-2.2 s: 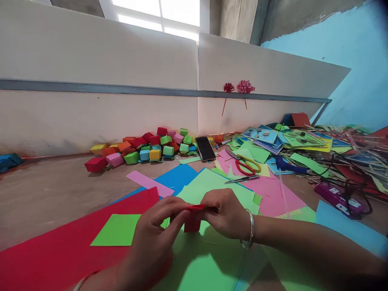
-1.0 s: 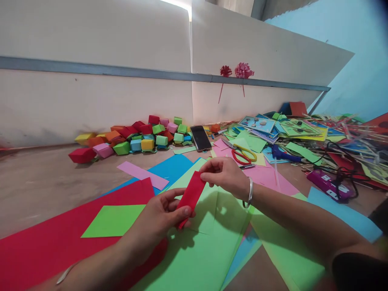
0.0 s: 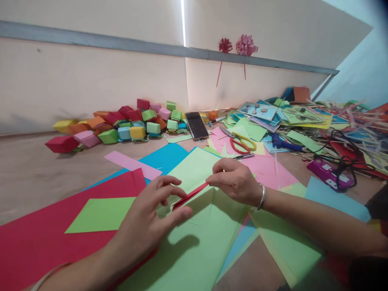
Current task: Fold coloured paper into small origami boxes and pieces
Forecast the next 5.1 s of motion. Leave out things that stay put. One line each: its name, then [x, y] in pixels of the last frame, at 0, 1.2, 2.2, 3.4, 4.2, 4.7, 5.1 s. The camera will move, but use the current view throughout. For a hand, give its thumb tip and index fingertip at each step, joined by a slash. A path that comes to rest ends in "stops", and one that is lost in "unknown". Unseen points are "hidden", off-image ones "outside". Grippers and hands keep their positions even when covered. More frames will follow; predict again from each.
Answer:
folded red origami paper: [191, 196] [194, 199] [196, 202] [192, 203] [194, 208] [194, 211] [196, 208]
left hand: [189, 201]/[185, 200] [179, 211]/[181, 219] [194, 229]/[188, 202] [181, 211]/[172, 218] [173, 215]/[187, 212] [170, 220]/[176, 230] [170, 228]/[183, 227]
right hand: [210, 179]/[206, 184] [208, 208]/[210, 210] [213, 198]/[214, 202] [218, 191]/[221, 198] [201, 194]/[194, 193] [207, 204]/[208, 207] [217, 206]/[220, 207]

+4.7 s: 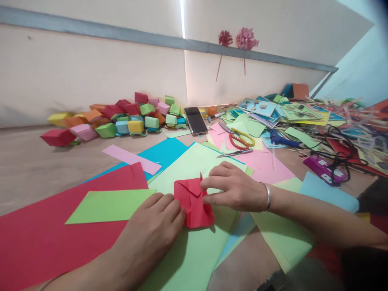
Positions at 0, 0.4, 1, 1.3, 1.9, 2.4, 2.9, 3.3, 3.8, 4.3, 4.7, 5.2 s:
folded red origami paper: [193, 203] [195, 200] [194, 199] [192, 192] [193, 192] [193, 192] [193, 194] [193, 199] [194, 199] [163, 179] [164, 177] [176, 188]
left hand: [169, 212]/[176, 221] [169, 219]/[182, 219] [175, 221]/[191, 213] [183, 211]/[191, 215] [179, 193]/[185, 195] [182, 192]/[185, 193] [181, 190]/[185, 177] [176, 199]/[182, 200] [182, 205]/[186, 205] [179, 182]/[187, 173] [168, 188]/[178, 184] [181, 193]/[192, 193]
right hand: [206, 195]/[207, 199] [215, 198]/[218, 199] [207, 226]/[206, 200] [203, 210]/[212, 204] [205, 192]/[214, 198] [205, 192]/[214, 196] [204, 194]/[198, 172] [208, 187]/[211, 196] [208, 195]/[212, 200] [188, 185]/[187, 183] [180, 176]/[173, 177] [187, 176]/[188, 177]

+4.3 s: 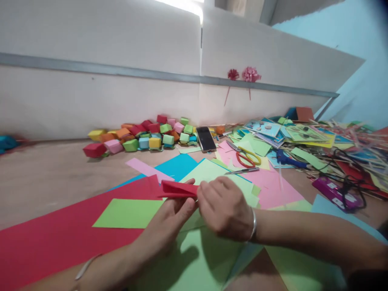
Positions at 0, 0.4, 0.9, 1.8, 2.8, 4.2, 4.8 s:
folded red origami paper: [181, 191] [180, 190] [192, 200] [194, 199] [197, 200] [201, 213] [204, 209]
left hand: [195, 195]/[200, 188] [184, 201]/[192, 197] [196, 205]/[204, 206] [192, 198]/[196, 201] [188, 194]/[194, 198] [194, 211]/[198, 213] [200, 212]/[199, 214]
right hand: [202, 198]/[200, 196] [197, 189]/[190, 190] [201, 190]/[203, 191] [199, 188]/[199, 193] [204, 194]/[202, 198] [210, 202]/[212, 209] [211, 220]/[207, 213]

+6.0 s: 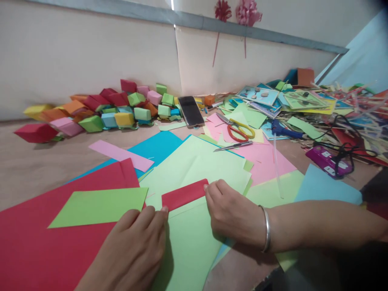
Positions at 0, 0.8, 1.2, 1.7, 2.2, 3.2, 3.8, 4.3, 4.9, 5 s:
folded red origami paper: [185, 195] [188, 193] [193, 196] [195, 210] [193, 208] [195, 200] [194, 194] [195, 188] stops
left hand: [147, 234]/[160, 227] [168, 201]/[178, 188] [160, 202]/[179, 189] [184, 222]/[180, 221] [174, 216]/[185, 192] [172, 199]/[196, 193] [160, 200]/[167, 194] [177, 202]/[186, 202] [177, 192]/[175, 198] [177, 194]/[179, 202]
right hand: [212, 204]/[217, 206] [213, 202]/[214, 200] [219, 183]/[205, 181] [208, 193]/[199, 193] [204, 205]/[208, 206] [213, 210]/[218, 212] [221, 205]/[223, 209] [213, 217]/[212, 203] [205, 192]/[207, 196] [202, 204]/[207, 207]

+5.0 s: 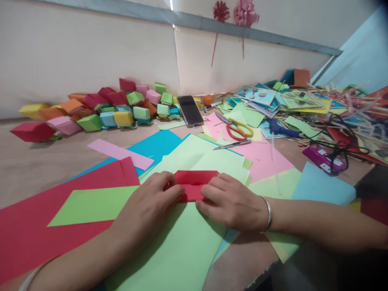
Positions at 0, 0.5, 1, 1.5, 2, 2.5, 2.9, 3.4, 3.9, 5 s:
folded red origami paper: [192, 186] [195, 185] [194, 187] [194, 187] [194, 203] [190, 202] [185, 198] [191, 190] [196, 191] [198, 192]
left hand: [178, 192]/[179, 199] [177, 207]/[182, 207] [141, 224]/[151, 228] [187, 215]/[200, 199] [197, 224]/[193, 204] [166, 201]/[180, 188] [158, 203]/[174, 199] [192, 214]/[196, 205] [179, 221]/[173, 221] [180, 200]/[179, 207]
right hand: [202, 201]/[207, 204] [216, 204]/[222, 211] [238, 208]/[239, 218] [209, 195]/[201, 192] [203, 199]/[204, 200] [202, 196]/[206, 201] [201, 193]/[200, 186] [207, 186]/[208, 188] [228, 205]/[231, 204] [218, 189]/[219, 196]

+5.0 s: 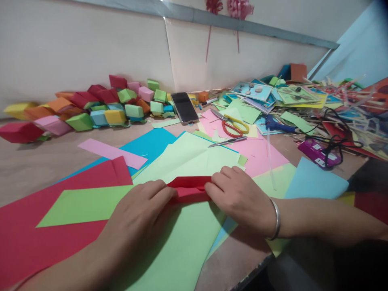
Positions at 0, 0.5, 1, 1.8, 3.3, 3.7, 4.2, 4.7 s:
folded red origami paper: [192, 190] [192, 196] [192, 196] [156, 185] [168, 212] [166, 219] [175, 197] [180, 203]
left hand: [173, 199]/[172, 206] [171, 207]/[184, 206] [172, 207]/[182, 207] [173, 194]/[175, 173] [162, 186]/[166, 175] [158, 187]/[163, 180] [163, 180]/[160, 174] [158, 171]/[161, 171]
right hand: [212, 186]/[213, 193] [199, 213]/[208, 203] [199, 204]/[205, 191] [154, 220]/[158, 187] [175, 181]/[173, 175] [174, 186]/[164, 185] [181, 168]/[171, 166] [173, 174]/[170, 176]

